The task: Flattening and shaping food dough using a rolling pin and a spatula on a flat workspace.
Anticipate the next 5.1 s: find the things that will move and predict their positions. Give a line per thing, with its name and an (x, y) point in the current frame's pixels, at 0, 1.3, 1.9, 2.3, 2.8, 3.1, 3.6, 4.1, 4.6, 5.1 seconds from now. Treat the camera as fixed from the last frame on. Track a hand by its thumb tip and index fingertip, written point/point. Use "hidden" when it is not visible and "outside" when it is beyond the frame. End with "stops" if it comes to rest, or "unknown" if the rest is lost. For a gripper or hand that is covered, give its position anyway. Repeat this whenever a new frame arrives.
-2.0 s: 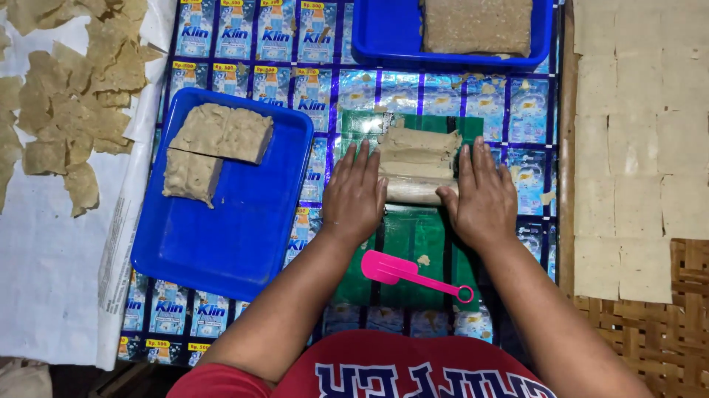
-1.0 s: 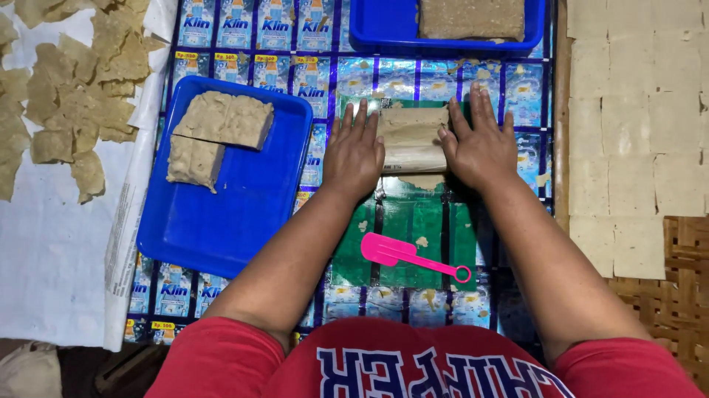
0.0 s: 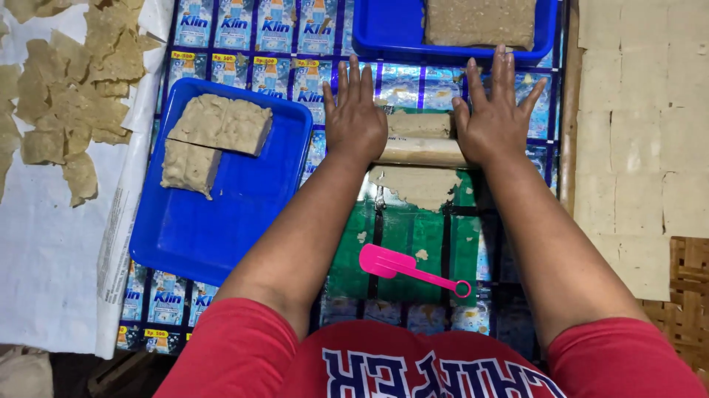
rolling pin: (423, 153) (420, 183) (420, 144) (417, 165) (421, 201) (418, 188) (421, 147) (424, 172) (473, 175) (479, 164)
left hand: (373, 109)/(363, 67) (386, 173)/(375, 146) (367, 113)/(362, 72) (374, 147)/(369, 122) (379, 219)/(377, 186) (391, 190)/(378, 156) (382, 111)/(367, 77) (362, 177)/(342, 145) (388, 193)/(368, 162) (409, 196)/(393, 158)
right hand: (457, 97)/(475, 60) (449, 170)/(470, 135) (455, 94)/(469, 57) (451, 138)/(458, 107) (450, 211)/(473, 174) (449, 185)/(474, 148) (449, 103)/(468, 67) (457, 206)/(463, 164) (476, 230)/(503, 199) (482, 218)/(510, 187)

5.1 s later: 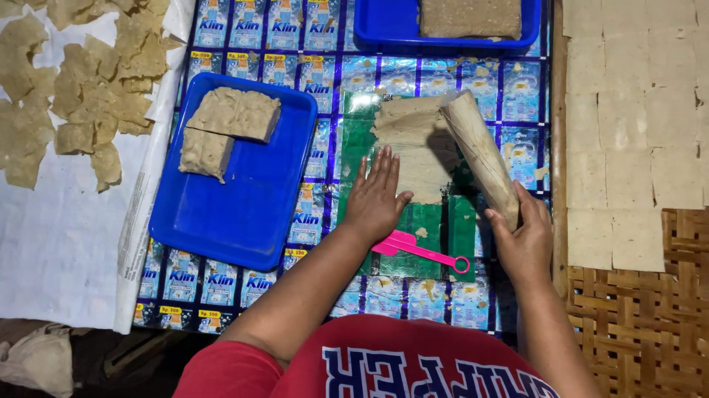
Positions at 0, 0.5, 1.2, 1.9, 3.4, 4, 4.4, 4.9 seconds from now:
rolling pin: (483, 160) (428, 170) (421, 156) (423, 162) (430, 188) (424, 145) (425, 123) (420, 149)
left hand: (413, 193)/(396, 156) (386, 152)/(380, 120) (381, 136)/(376, 114) (388, 160)/(367, 130) (385, 219)/(379, 185) (396, 131)/(377, 100) (389, 79)/(371, 43) (388, 137)/(381, 107)
right hand: (486, 215)/(514, 183) (459, 194)/(458, 156) (449, 148)/(467, 113) (445, 162)/(470, 122) (447, 213)/(461, 177) (439, 129)/(464, 95) (443, 72)/(460, 43) (437, 133)/(456, 97)

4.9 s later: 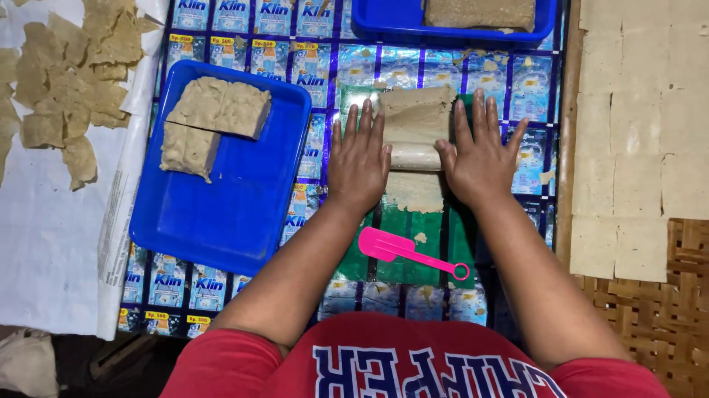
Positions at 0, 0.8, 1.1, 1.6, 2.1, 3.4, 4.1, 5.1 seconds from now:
rolling pin: (421, 157) (428, 179) (423, 149) (423, 131) (428, 170) (365, 113) stops
pink plastic spatula: (408, 253) (408, 253) (408, 253) (408, 253) (408, 253) (459, 217) (457, 178) (403, 210)
left hand: (388, 144)/(381, 113) (393, 198)/(383, 161) (397, 139)/(384, 107) (392, 99)/(380, 62) (393, 188)/(390, 150) (371, 175)/(371, 151) stops
right hand: (439, 141)/(458, 104) (436, 194)/(465, 155) (437, 134)/(465, 100) (441, 92)/(457, 58) (436, 182)/(454, 142) (455, 217)/(465, 214) (454, 181)/(465, 177) (402, 212)/(411, 207)

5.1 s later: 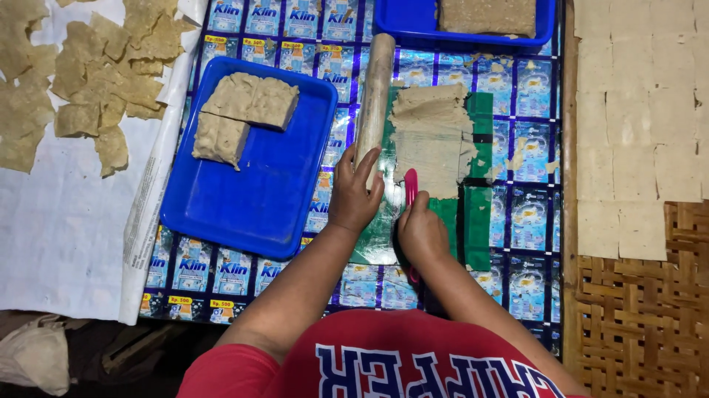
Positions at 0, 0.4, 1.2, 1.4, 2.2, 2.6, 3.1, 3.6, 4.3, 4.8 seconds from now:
pink plastic spatula: (411, 208) (410, 191) (523, 151) (524, 152) (484, 134) (448, 129) (517, 164) (493, 174) (446, 170) (483, 209)
right hand: (409, 211)/(418, 205) (408, 195)/(416, 189) (517, 157)/(514, 150) (507, 152)/(516, 150) (470, 137)/(477, 143) (436, 130)/(438, 135) (508, 167)/(509, 163) (485, 175)/(486, 179) (432, 174)/(436, 174) (476, 204)/(488, 213)

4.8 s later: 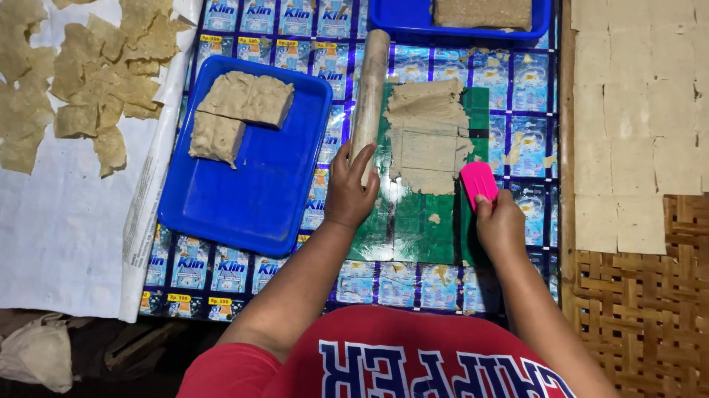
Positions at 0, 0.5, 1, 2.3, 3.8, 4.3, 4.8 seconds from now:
pink plastic spatula: (485, 203) (453, 206) (468, 208) (474, 170) (491, 172) (491, 180) (496, 173)
cut dough square: (428, 150) (428, 150) (428, 150) (428, 150) (444, 149) (398, 129) (448, 183)
left hand: (374, 170)/(375, 145) (374, 170)/(375, 144) (374, 170)/(374, 145) (373, 169)/(374, 144) (438, 165)/(436, 148) (391, 126)/(394, 116) (442, 173)/(436, 161)
right hand: (478, 199)/(490, 207) (448, 210)/(455, 207) (467, 217)/(460, 190) (475, 173)/(479, 170) (483, 173)/(474, 168) (468, 196)/(477, 164) (495, 184)/(473, 182)

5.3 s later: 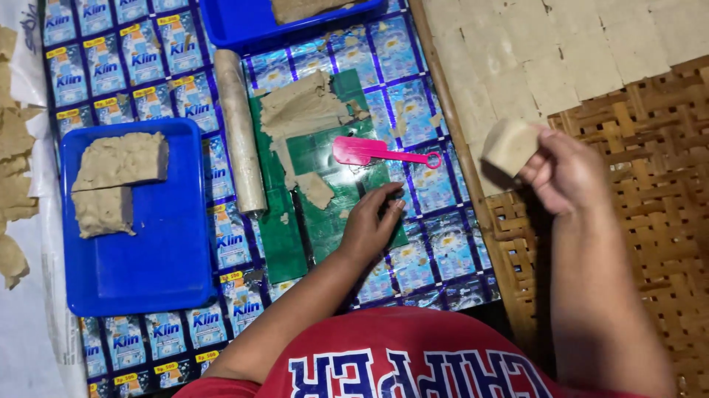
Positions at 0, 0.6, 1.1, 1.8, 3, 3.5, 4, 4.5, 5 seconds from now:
rolling pin: (239, 133) (239, 133) (239, 133) (239, 133) (236, 138) (233, 133) (225, 115) stops
pink plastic spatula: (381, 154) (381, 154) (381, 154) (381, 154) (314, 182) (377, 120) (374, 98) (339, 72) (336, 107)
cut dough square: (511, 147) (575, 131) (580, 141) stops
small dough scrap: (316, 189) (316, 189) (316, 189) (316, 189) (290, 160) (309, 120) hidden hidden hidden
left hand: (401, 206)/(399, 186) (404, 210)/(403, 196) (402, 210)/(403, 196) (389, 210)/(391, 191) (279, 206)/(272, 183) (277, 205)/(271, 180) (285, 204)/(272, 175) (294, 111)/(281, 78) (308, 127)/(297, 111)
right hand: (547, 135)/(528, 127) (606, 144)/(609, 131) (608, 156)/(611, 144) (502, 148)/(491, 133) (339, 185)/(318, 181) (395, 132)/(392, 124) (391, 111)/(386, 100) (360, 74)/(350, 73) (366, 134)/(341, 103)

